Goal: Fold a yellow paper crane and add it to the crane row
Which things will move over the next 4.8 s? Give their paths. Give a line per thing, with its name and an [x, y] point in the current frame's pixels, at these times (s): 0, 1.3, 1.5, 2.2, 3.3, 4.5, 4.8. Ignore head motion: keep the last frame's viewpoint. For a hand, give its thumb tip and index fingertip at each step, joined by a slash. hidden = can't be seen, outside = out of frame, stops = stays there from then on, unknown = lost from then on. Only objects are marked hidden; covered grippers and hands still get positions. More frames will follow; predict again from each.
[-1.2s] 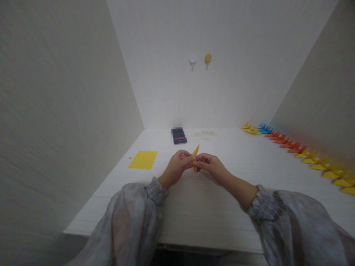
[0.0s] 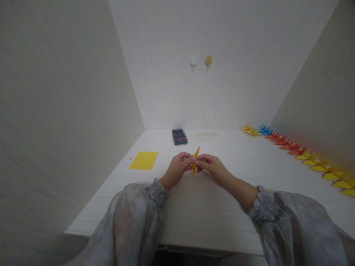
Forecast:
folded yellow origami paper: [196, 160] [201, 168] [202, 168] [194, 165] stops
left hand: [195, 159]/[192, 159] [195, 156]/[199, 163] [196, 157]/[199, 165] [192, 155]/[193, 159] [197, 160]/[196, 160] [194, 160]/[191, 160] [197, 167]/[193, 161]
right hand: [196, 162]/[195, 162] [203, 166]/[193, 162] [201, 166]/[195, 163] [200, 162]/[194, 159] [198, 160]/[198, 162] stops

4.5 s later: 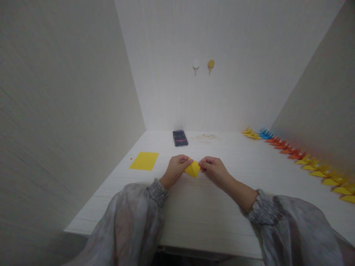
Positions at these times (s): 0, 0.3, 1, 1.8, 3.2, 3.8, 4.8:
folded yellow origami paper: [193, 169] [194, 169] [200, 176] [200, 174] [193, 165] [197, 163] [194, 160]
left hand: [194, 161]/[192, 162] [197, 169]/[193, 162] [200, 176]/[192, 162] [199, 175]/[192, 162] [193, 157]/[191, 156] stops

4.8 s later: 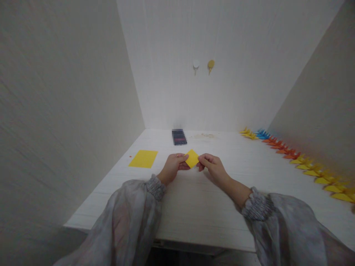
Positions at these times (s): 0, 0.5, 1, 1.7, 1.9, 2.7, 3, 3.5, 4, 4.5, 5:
left hand: [190, 156]/[191, 158] [192, 159]/[189, 155] [192, 161]/[194, 158] [192, 159]/[193, 160] [192, 159]/[192, 161] [191, 160]/[186, 159] [193, 161]/[187, 159] [190, 157]/[183, 158] stops
right hand: [198, 158]/[197, 160] [194, 166]/[195, 162] [197, 163]/[197, 161] [196, 164]/[195, 161] [196, 162]/[195, 163] stops

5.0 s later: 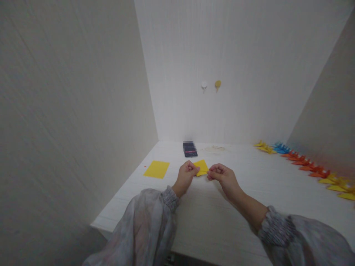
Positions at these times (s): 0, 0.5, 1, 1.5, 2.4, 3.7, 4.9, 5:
right hand: [207, 171]/[211, 171] [208, 171]/[212, 168] [205, 171]/[206, 172] [205, 172]/[207, 178] [207, 171]/[208, 176] [205, 172]/[208, 175] [206, 169]/[205, 173] [205, 170]/[205, 173]

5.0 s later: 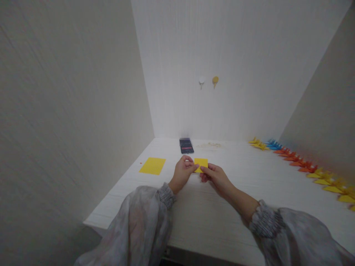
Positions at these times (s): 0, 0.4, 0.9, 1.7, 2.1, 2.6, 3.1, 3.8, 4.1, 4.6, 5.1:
left hand: [199, 165]/[192, 162] [197, 163]/[190, 162] [197, 163]/[189, 161] [194, 162]/[188, 161] [195, 163]/[188, 161] [199, 166]/[193, 164] [198, 164]/[189, 162] [199, 170]/[190, 162] [196, 169]/[188, 161] [193, 167]/[185, 161] [195, 165]/[190, 158]
right hand: [201, 167]/[201, 170] [203, 165]/[202, 170] [203, 166]/[202, 171] [205, 165]/[203, 170] [203, 167]/[202, 171] [200, 169]/[199, 170] [200, 169]/[201, 173] [200, 171]/[200, 175] [201, 170]/[201, 175] [203, 170]/[203, 176] [199, 172]/[198, 180]

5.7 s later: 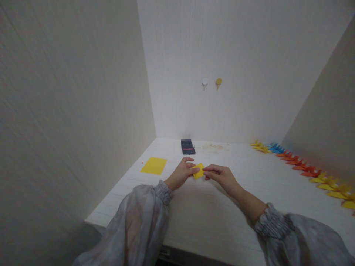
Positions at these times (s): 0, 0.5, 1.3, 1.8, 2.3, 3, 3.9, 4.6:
left hand: [200, 170]/[194, 161] [198, 170]/[197, 166] [199, 176]/[202, 167] [197, 176]/[201, 170] [197, 176]/[202, 170] [198, 178]/[202, 171] [199, 177]/[203, 168] [202, 177]/[205, 168]
right hand: [204, 174]/[203, 171] [203, 178]/[202, 171] [206, 173]/[203, 174] [207, 175]/[200, 174] [206, 179]/[202, 177] [206, 176]/[202, 179] [208, 175]/[203, 175] [206, 171]/[206, 174]

